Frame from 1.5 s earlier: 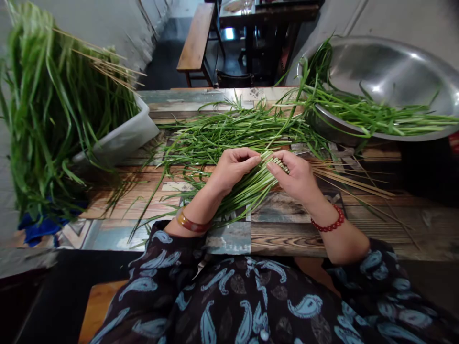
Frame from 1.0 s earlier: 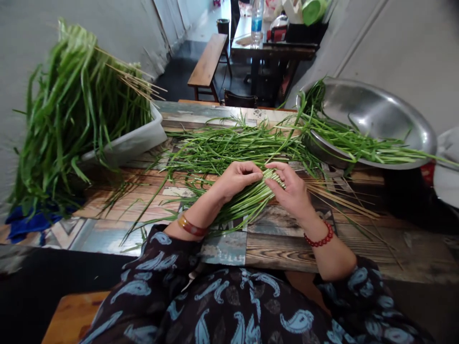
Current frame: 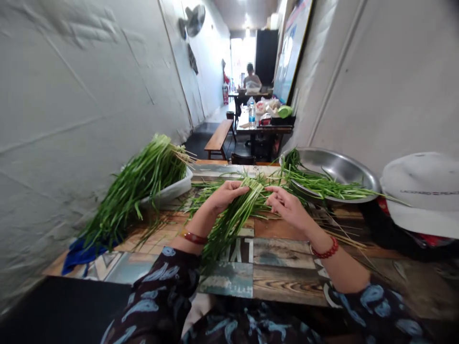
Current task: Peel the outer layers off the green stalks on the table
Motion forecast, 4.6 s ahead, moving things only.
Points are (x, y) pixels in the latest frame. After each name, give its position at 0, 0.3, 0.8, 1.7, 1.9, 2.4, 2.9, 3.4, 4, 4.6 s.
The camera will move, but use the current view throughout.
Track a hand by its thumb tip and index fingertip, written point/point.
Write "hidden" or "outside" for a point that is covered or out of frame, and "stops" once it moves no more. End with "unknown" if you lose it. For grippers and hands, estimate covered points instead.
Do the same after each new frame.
bunch of green stalks on a bamboo skewer: (233, 218) (236, 212) (235, 217) (239, 214) (239, 210) (226, 195) (241, 228) (257, 235) stops
left hand: (253, 190)/(252, 196) (251, 184)/(256, 185) (248, 181)/(258, 184) (248, 182)/(258, 185) (248, 190)/(257, 183) (227, 205)/(228, 199) (232, 240)/(234, 236) (247, 243)/(252, 236) (264, 217)/(264, 218) (258, 196)/(256, 197)
right hand: (268, 198)/(264, 192) (267, 185)/(262, 187) (263, 182)/(259, 187) (260, 182)/(258, 189) (263, 176)/(261, 182) (258, 169)/(258, 173) (265, 229)/(267, 230) (277, 221)/(277, 223) (276, 216)/(275, 219) (277, 216)/(275, 218)

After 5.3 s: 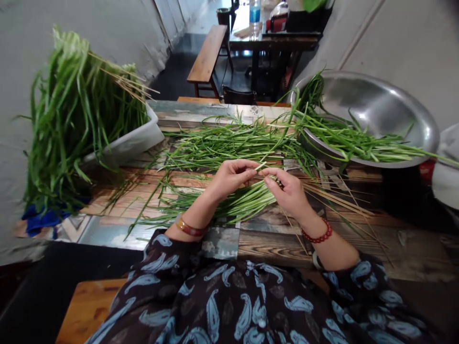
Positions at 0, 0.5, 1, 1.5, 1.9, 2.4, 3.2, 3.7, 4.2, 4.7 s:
left hand: (261, 173)/(263, 170) (260, 173)/(261, 174) (258, 175)/(258, 178) stops

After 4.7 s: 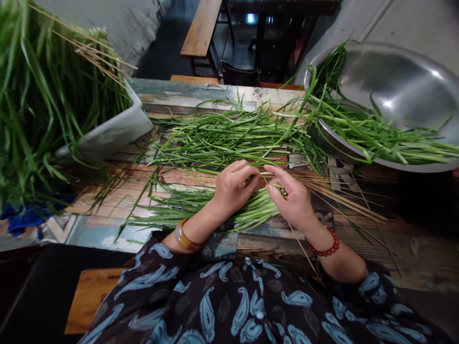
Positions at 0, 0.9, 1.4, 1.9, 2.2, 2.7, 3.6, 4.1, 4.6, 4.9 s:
bunch of green stalks on a bamboo skewer: (247, 212) (250, 213) (248, 212) (250, 214) (242, 205) (244, 204) (242, 211) (246, 208) stops
left hand: (258, 174)/(259, 179) (265, 180)/(264, 185) (265, 182)/(267, 186) (267, 189)/(266, 190) (252, 171)/(255, 172) (265, 156)/(265, 159) (258, 166)/(259, 170) (263, 170)/(264, 173) stops
right hand: (270, 187)/(264, 168) (270, 184)/(268, 171) (270, 185)/(267, 176) (270, 182)/(269, 183) (270, 180)/(268, 180) (270, 179)/(266, 184) (268, 181)/(264, 184) (271, 183)/(264, 179) stops

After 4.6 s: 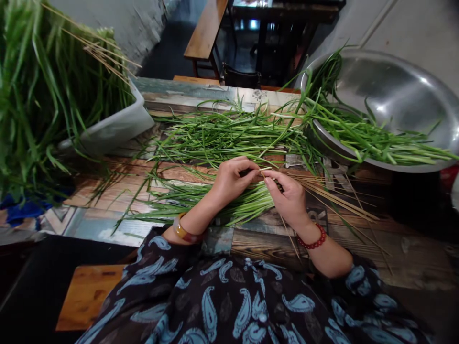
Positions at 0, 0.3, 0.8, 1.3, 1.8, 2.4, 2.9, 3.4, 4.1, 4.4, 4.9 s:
bunch of green stalks on a bamboo skewer: (242, 205) (242, 205) (242, 205) (242, 206) (242, 206) (241, 206) (242, 206) (244, 204) (233, 191) (229, 188) (225, 193)
left hand: (258, 170)/(260, 173) (257, 169)/(259, 173) (257, 169)/(259, 174) (257, 171)/(259, 175) (256, 172)/(259, 176) (258, 175)/(260, 178) (257, 175)/(260, 176) (262, 181)/(265, 177) (253, 164)/(245, 172) (249, 170)/(247, 164) (261, 185)/(262, 168)
right hand: (267, 180)/(259, 174) (267, 180)/(258, 173) (267, 180)/(257, 174) (266, 180)/(258, 175) (266, 180)/(258, 176) (265, 179)/(269, 170) (267, 179)/(266, 170) (277, 175)/(268, 172) (265, 181)/(264, 187) (273, 175)/(267, 176) (277, 175)/(271, 177)

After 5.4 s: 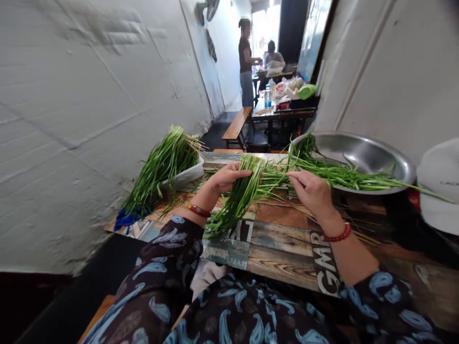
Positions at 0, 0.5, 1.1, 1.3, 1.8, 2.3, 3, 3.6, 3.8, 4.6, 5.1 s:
bunch of green stalks on a bamboo skewer: (240, 196) (235, 195) (237, 202) (234, 202) (237, 195) (237, 194) (230, 201) (235, 204) (236, 204) (241, 194) (256, 145)
left hand: (253, 175)/(257, 173) (238, 164)/(247, 164) (235, 172)/(253, 174) (235, 173)/(252, 172) (235, 183)/(240, 184) (231, 174)/(240, 163) (230, 166)/(247, 174) (237, 170)/(252, 179) (237, 171)/(250, 181) (241, 195)/(244, 193) (226, 197)/(231, 186)
right hand: (291, 179)/(285, 176) (282, 171)/(278, 171) (273, 178)/(271, 176) (270, 178)/(268, 178) (276, 168)/(273, 173) (273, 170)/(272, 173) (254, 175)/(254, 178) (257, 177)/(257, 183) (258, 178)/(259, 184) (267, 168)/(265, 172) (291, 121)/(289, 125)

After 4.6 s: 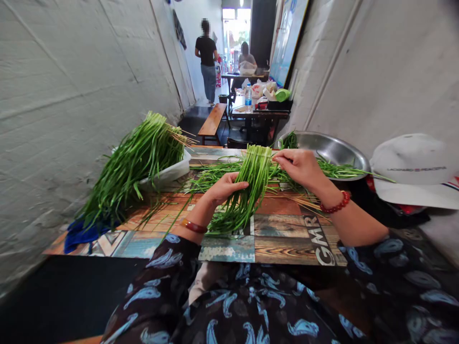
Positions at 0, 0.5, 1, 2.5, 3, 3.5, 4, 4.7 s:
bunch of green stalks on a bamboo skewer: (249, 186) (268, 135) (246, 168) (259, 204) (255, 210) (264, 210) (266, 208) (261, 203)
left hand: (250, 187)/(249, 185) (227, 192)/(228, 181) (248, 159)/(248, 140) (246, 216)/(245, 213) (261, 195)/(258, 196) (270, 188)/(268, 191) (272, 186)/(269, 189) (261, 178)/(260, 174)
right hand: (275, 159)/(271, 163) (308, 112)/(302, 117) (267, 145)/(264, 150) (277, 201)/(278, 205) (281, 199)/(281, 203) (282, 200)/(283, 205) (283, 200)/(283, 204) (282, 191)/(279, 189)

